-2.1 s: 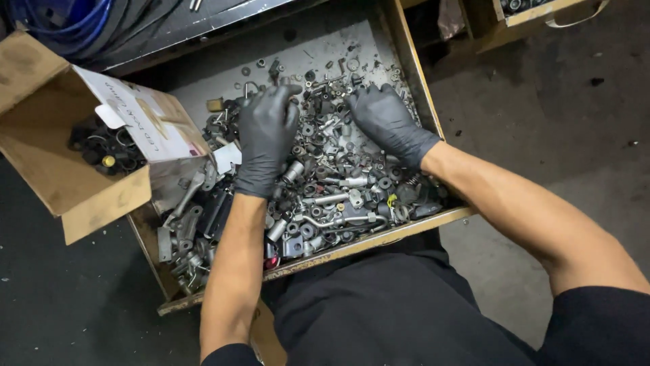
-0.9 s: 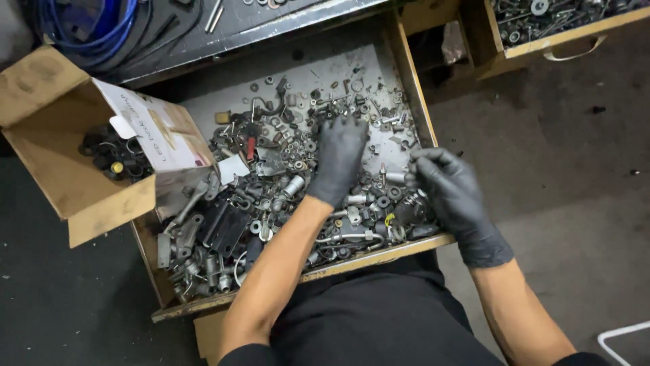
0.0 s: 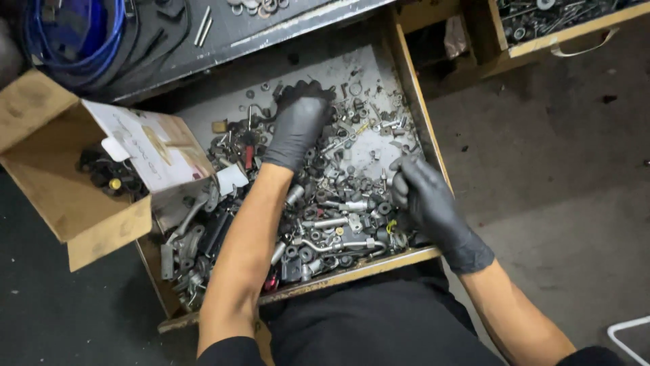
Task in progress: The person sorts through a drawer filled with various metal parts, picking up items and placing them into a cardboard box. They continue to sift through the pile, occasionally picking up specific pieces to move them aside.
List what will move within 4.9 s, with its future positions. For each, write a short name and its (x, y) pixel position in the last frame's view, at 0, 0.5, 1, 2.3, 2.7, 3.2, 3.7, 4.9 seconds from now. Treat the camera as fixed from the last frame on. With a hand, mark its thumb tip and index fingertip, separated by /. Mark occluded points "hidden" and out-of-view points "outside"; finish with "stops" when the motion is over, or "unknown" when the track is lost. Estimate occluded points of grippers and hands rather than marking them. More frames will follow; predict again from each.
long thin metal bolt: hidden hidden (291, 120) (70, 172) hidden hidden hidden hidden
small metal screws: (398, 168) (391, 177) (377, 163) (384, 155) hidden hidden hidden hidden
left hand: (329, 110)/(328, 105) (340, 111)/(340, 105) (284, 115)/(289, 101) (74, 190)/(57, 171) (163, 183)/(156, 164) (325, 211)/(334, 183) (327, 183)/(329, 161) (335, 167)/(335, 154)
right hand: (404, 161)/(392, 164) (398, 172)/(387, 174) (384, 166)/(372, 171) (394, 153)/(376, 166) (427, 139)/(407, 151) (544, 18)/(553, 23) outside (438, 146)/(430, 134)

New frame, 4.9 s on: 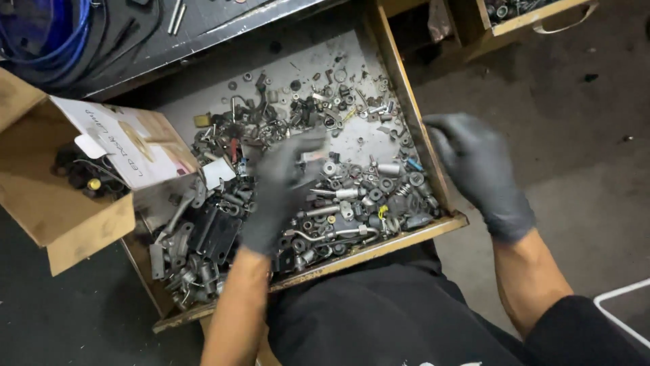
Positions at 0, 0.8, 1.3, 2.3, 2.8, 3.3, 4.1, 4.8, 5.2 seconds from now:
small dark metal nut: hidden hidden hidden hidden hidden hidden (423, 139) (411, 185) (399, 183)
left hand: (323, 160)/(323, 147) (145, 215)/(140, 212) (347, 218)/(356, 179) (326, 186)/(323, 171) (325, 171)/(328, 164) (337, 185)/(340, 183) (391, 170)/(391, 158) (381, 193)/(381, 194) (401, 194)/(397, 174)
right hand: (426, 134)/(417, 122) (191, 159)/(180, 141) unknown

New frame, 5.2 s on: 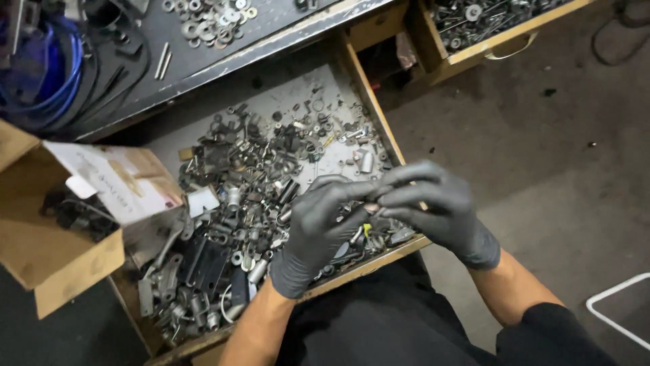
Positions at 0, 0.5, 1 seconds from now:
small dark metal nut: (374, 197) (396, 136) outside
left hand: (376, 207)/(370, 190) (387, 179)/(369, 131) (347, 184)/(349, 166)
right hand: (374, 215)/(375, 206) (395, 136)/(399, 131) outside

